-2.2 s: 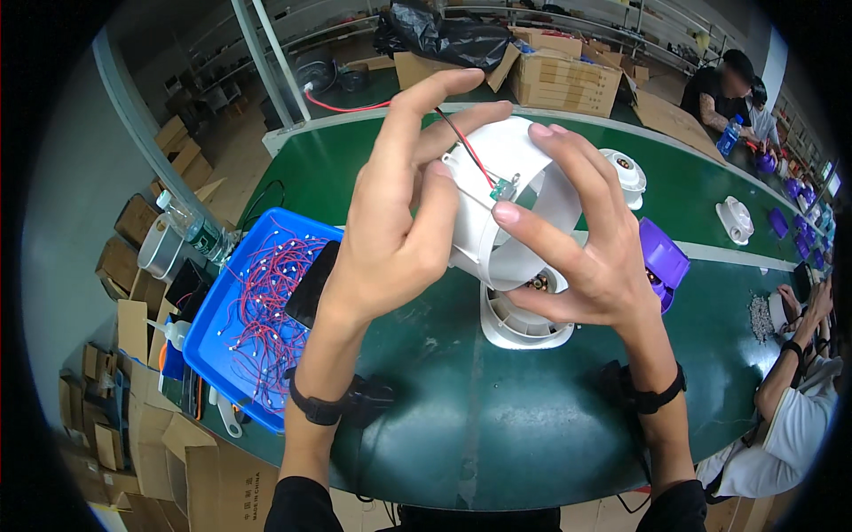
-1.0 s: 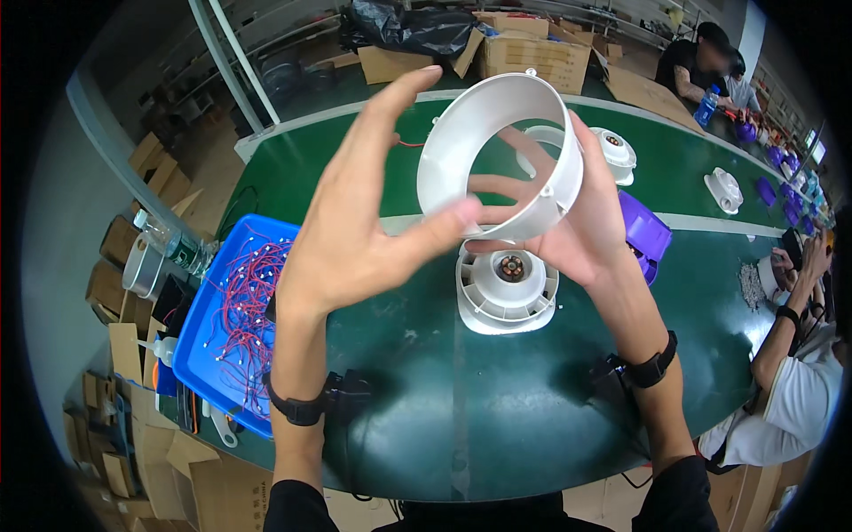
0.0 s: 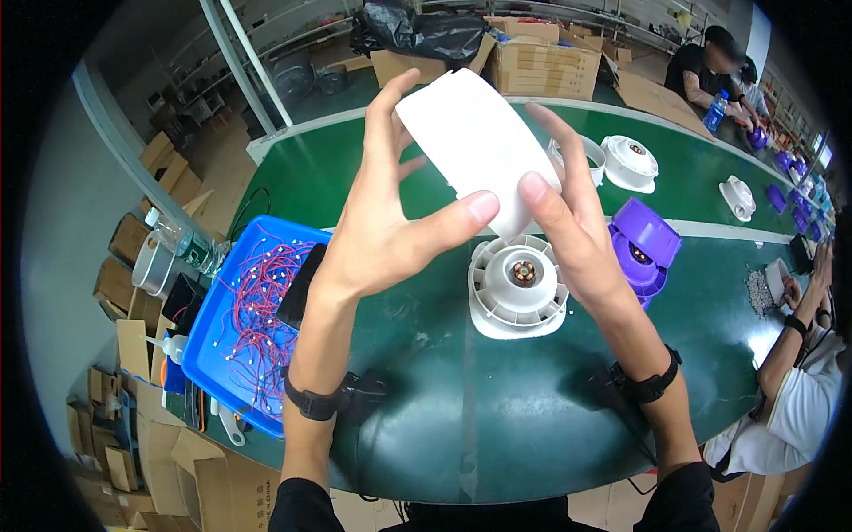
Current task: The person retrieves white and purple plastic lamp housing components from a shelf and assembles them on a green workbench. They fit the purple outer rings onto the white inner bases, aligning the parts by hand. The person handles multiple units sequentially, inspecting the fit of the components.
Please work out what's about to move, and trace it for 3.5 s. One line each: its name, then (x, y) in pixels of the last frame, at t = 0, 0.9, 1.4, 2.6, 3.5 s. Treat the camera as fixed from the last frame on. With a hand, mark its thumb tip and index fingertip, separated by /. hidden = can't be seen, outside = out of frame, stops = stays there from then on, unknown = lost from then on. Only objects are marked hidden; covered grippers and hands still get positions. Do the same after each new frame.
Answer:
white plastic ring with red wire: (477, 150) (482, 163) (423, 147) (416, 189) (416, 189)
purple plastic ring: (647, 231) (647, 231) (647, 231) (647, 231) (619, 239)
left hand: (487, 202)/(412, 78) (447, 156)/(440, 107) (387, 154)/(391, 156) (393, 199)/(372, 181) (401, 195)/(383, 176)
right hand: (521, 180)/(533, 113) (480, 241)/(526, 140) (496, 229)/(490, 177) (521, 174)/(517, 145) (603, 248)/(578, 212)

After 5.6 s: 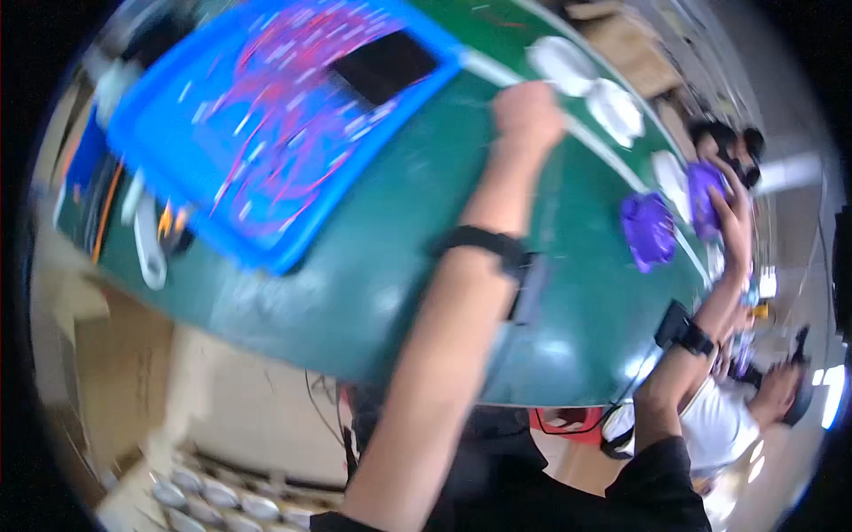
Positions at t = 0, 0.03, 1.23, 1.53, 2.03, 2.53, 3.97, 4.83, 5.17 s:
purple plastic ring: (706, 199) (714, 194) outside outside stops
purple lamp base with motor: (648, 229) (648, 229) (648, 229) (648, 229) (638, 201) (566, 16) (666, 60) stops
left hand: (562, 104)/(553, 103) (555, 100)/(546, 98) (474, 17)/outside (486, 46)/(490, 32) (529, 83)/(529, 82) (533, 85)/(534, 86) (489, 57)/(496, 62) (633, 310)/(643, 310) (620, 419)/(619, 420)
right hand: (713, 192)/(712, 164) (719, 188)/(719, 158) (720, 162)/(714, 145) (683, 208)/(688, 176) (628, 239)/(653, 177) (557, 46)/(575, 3) (639, 354)/(638, 347) (609, 424)/(599, 415) (511, 518)/(496, 514)

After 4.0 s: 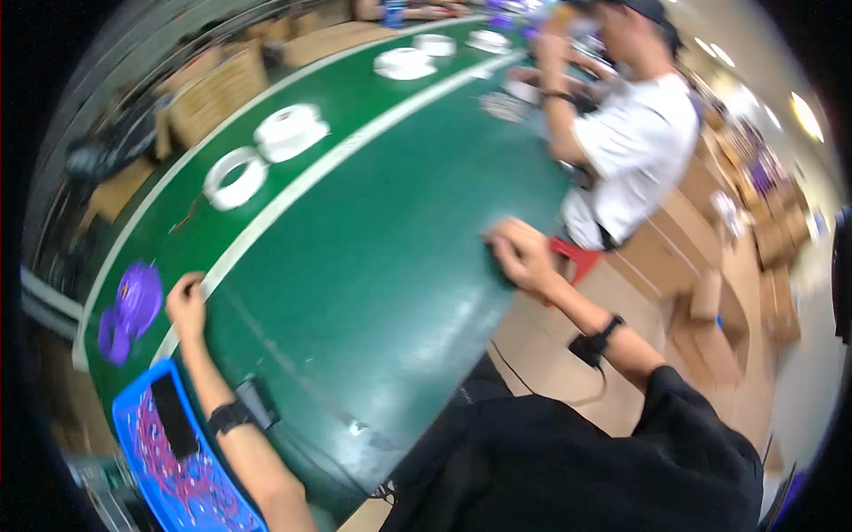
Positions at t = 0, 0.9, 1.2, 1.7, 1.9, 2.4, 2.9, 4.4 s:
left hand: (193, 285)/(198, 277) (450, 226)/(460, 206) (575, 271)/(580, 267) (673, 335)/(669, 335) (685, 315)/(682, 314) (708, 412)/(699, 417) (706, 444)/(697, 450) unknown
right hand: (499, 241)/(491, 237) (569, 292)/(553, 297) (625, 400)/(611, 411) (758, 422)/(745, 425) unknown

